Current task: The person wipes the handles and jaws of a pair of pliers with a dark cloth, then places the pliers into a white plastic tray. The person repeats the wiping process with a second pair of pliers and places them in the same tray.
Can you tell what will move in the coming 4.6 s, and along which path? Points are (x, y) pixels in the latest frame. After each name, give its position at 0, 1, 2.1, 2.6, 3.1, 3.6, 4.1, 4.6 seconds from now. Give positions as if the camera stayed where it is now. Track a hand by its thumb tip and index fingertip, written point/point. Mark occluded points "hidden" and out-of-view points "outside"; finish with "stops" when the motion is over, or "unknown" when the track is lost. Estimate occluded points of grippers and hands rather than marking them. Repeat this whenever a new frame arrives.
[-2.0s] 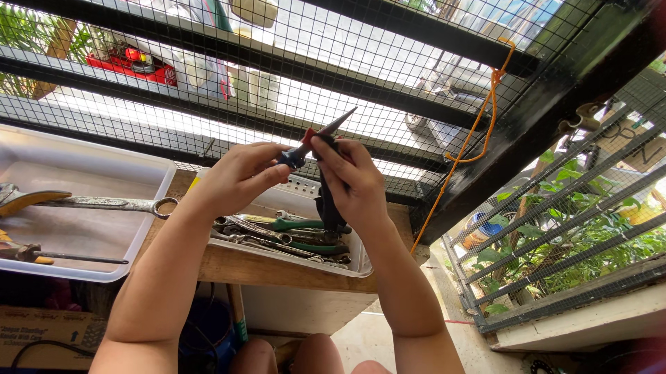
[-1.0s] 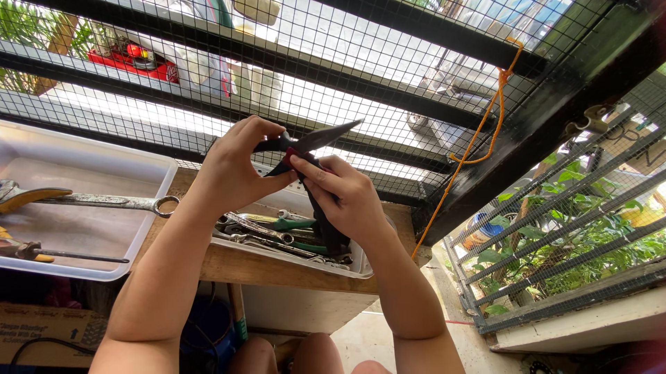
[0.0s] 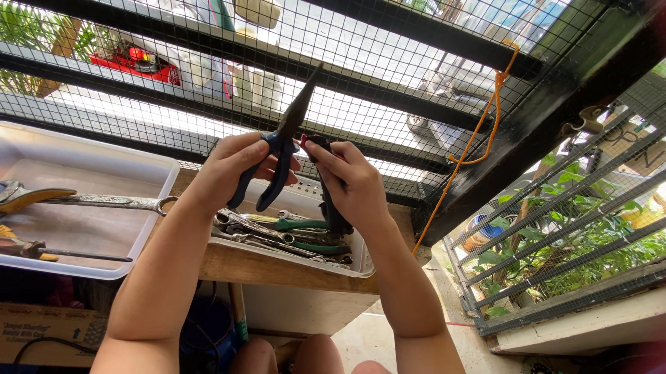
blue-handled needle-nose pliers: (282, 138) (288, 142) (288, 143) (281, 132) (278, 127) (265, 112) (273, 120) (264, 111)
dark cloth with red trim: (330, 190) (325, 200) (317, 199) (320, 202) (311, 196) (298, 202) (325, 186) (329, 174)
left hand: (264, 141)/(288, 149) (265, 146)/(282, 163) (267, 144)/(283, 159) (258, 136)/(282, 148) (256, 133)/(283, 148) (243, 123)/(277, 129) (254, 126)/(278, 140) (243, 121)/(274, 129)
right hand: (318, 164)/(307, 145) (312, 174)/(306, 147) (299, 191)/(281, 178) (304, 192)/(286, 176) (301, 200)/(285, 192) (304, 213)/(283, 209) (319, 171)/(319, 142) (330, 159)/(332, 142)

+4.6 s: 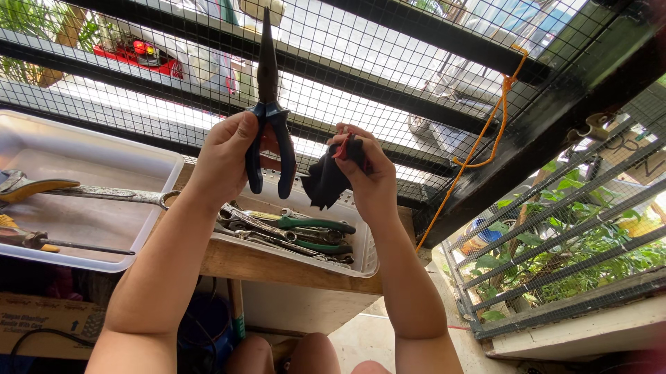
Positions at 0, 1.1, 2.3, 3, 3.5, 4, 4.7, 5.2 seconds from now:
blue-handled needle-nose pliers: (268, 107) (287, 127) (284, 118) (296, 137) (292, 138) (289, 136) (283, 125) (280, 122)
dark cloth with red trim: (333, 171) (332, 175) (317, 170) (320, 169) (312, 170) stops
left hand: (248, 117)/(278, 125) (271, 137)/(299, 141) (275, 129)/(292, 130) (288, 148)/(296, 148) (283, 152)/(290, 148) (283, 146)/(288, 150) (275, 138)/(290, 137) (270, 136)/(288, 137)
right hand: (334, 157)/(336, 139) (340, 162)/(350, 150) (324, 185)/(307, 160) (318, 191)/(302, 164) (305, 191)/(296, 173) (305, 192)/(296, 172) (304, 192)/(299, 171) (306, 190)/(301, 169)

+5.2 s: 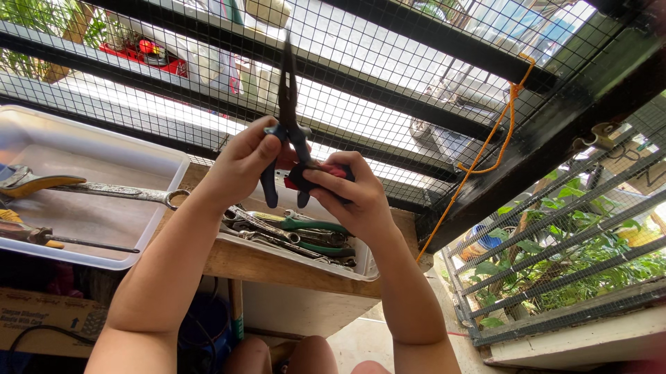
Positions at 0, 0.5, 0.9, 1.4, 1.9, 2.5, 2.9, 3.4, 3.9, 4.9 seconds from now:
blue-handled needle-nose pliers: (287, 126) (264, 107) (291, 131) (270, 112) (283, 124) (303, 150) (306, 156) (302, 153) (302, 136) (279, 164)
dark cloth with red trim: (317, 177) (311, 188) (324, 177) (311, 188) (328, 177) (339, 170) (334, 170) (339, 170) (348, 182) (332, 194)
left hand: (277, 140)/(294, 141) (244, 116)/(277, 124) (273, 135)/(301, 137) (253, 119)/(282, 131) (269, 131)/(295, 132) (288, 154)/(307, 162) (293, 165)/(304, 172) (289, 162)/(303, 166) (297, 150)/(292, 156) (269, 174)/(276, 156)
right hand: (311, 194)/(308, 173) (306, 212)/(304, 191) (318, 191)/(320, 170) (308, 210)/(306, 188) (317, 187)/(316, 164) (324, 181)/(327, 166) (317, 185)/(317, 167) (323, 177)/(325, 157) (340, 167)/(339, 146) (314, 193)/(321, 159)

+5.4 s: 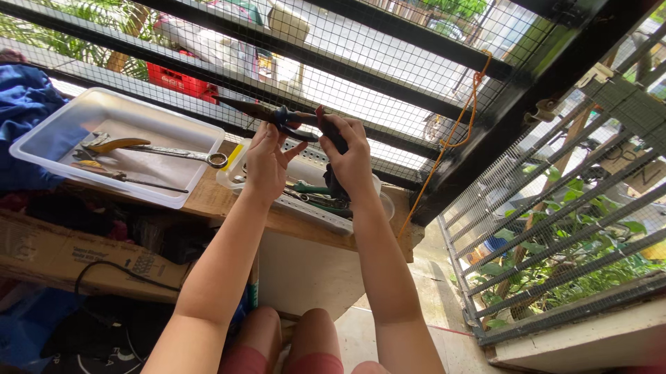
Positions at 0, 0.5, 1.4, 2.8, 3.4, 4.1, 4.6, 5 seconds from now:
blue-handled needle-nose pliers: (278, 116) (272, 126) (289, 102) (290, 103) (291, 103) (282, 113) (285, 122) (270, 120)
dark cloth with red trim: (334, 145) (311, 145) (314, 133) (319, 143) (320, 139) (313, 140) (319, 143) (330, 145)
left hand: (271, 125)/(284, 118) (292, 128)/(287, 117) (294, 183)/(281, 171) (309, 206)/(310, 202) (332, 232)/(340, 241) (300, 127)/(292, 104) (304, 140)/(289, 110) (293, 135)/(279, 108)
right hand: (319, 140)/(326, 117) (306, 150)/(307, 128) (297, 131)/(308, 123) (301, 138)/(311, 126) (303, 135)/(314, 125) (307, 151)/(311, 124) (311, 147)/(309, 125) (320, 143)/(319, 125)

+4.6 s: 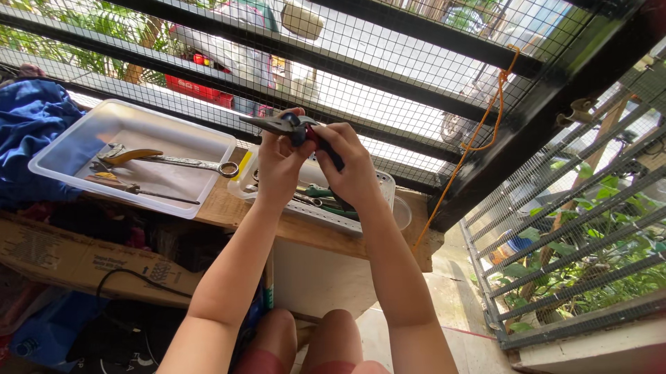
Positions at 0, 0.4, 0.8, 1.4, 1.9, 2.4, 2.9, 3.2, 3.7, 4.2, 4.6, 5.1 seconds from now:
blue-handled needle-nose pliers: (291, 127) (275, 125) (279, 128) (276, 125) (281, 122) (300, 129) (312, 133) (307, 130) (306, 129) (305, 128) (301, 124) (294, 120)
dark cloth with red trim: (328, 149) (340, 151) (344, 152) (322, 160) (311, 166) (319, 159) (325, 150) (308, 163) (305, 166) (309, 167) (311, 165) (316, 167)
left hand: (311, 146)/(295, 114) (300, 141)/(285, 112) (304, 143)/(289, 113) (289, 134)/(284, 118) (289, 132)/(289, 128) (304, 137)/(309, 137) (294, 134)/(318, 147) (284, 133)/(320, 141) (282, 130)/(321, 137) (282, 130)/(319, 135) (279, 129)/(317, 131) (280, 135)/(307, 124)
right hand: (319, 154)/(316, 130) (330, 148)/(328, 130) (334, 146)/(331, 129) (317, 165)/(311, 147) (311, 178)/(305, 168) (314, 171)/(306, 158) (314, 158)/(309, 143) (304, 179)/(297, 164) (303, 181)/(295, 166) (306, 181)/(298, 166) stops

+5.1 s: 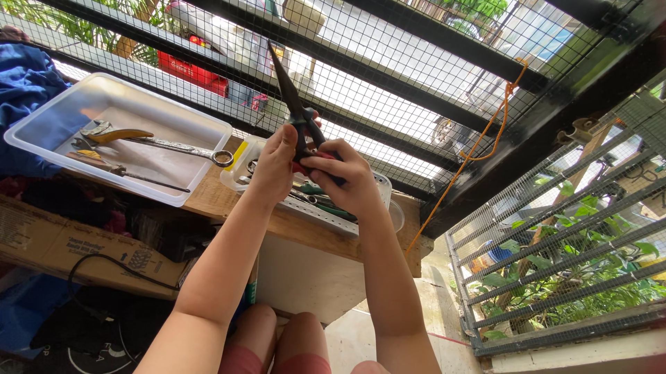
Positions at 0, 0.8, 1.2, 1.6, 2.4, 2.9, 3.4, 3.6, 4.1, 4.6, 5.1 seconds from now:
blue-handled needle-nose pliers: (299, 115) (274, 111) (267, 108) (263, 108) (287, 114) (314, 126) (315, 128) (317, 131) (323, 136) (321, 134) (335, 131)
dark cloth with red trim: (317, 164) (328, 154) (341, 160) (340, 157) (324, 155) (331, 151) (341, 145) (344, 145) (347, 162) (340, 165) (349, 163)
left hand: (284, 129)/(310, 120) (278, 129)/(281, 108) (276, 124)/(278, 104) (271, 126)/(275, 105) (271, 119)/(302, 115) (300, 127)/(320, 139) (302, 130)/(309, 139) (304, 133)/(311, 142) (308, 136)/(318, 144) (315, 138)/(316, 139) (323, 161)/(324, 134)
right hand: (310, 176)/(306, 161) (320, 158)/(317, 138) (331, 150)/(327, 132) (322, 153)/(329, 132) (314, 164)/(308, 149) (316, 162)/(312, 149) (325, 151)/(321, 140) (332, 147)/(331, 134) (345, 144)/(342, 130) (329, 153)/(330, 137) (343, 146)/(346, 130)

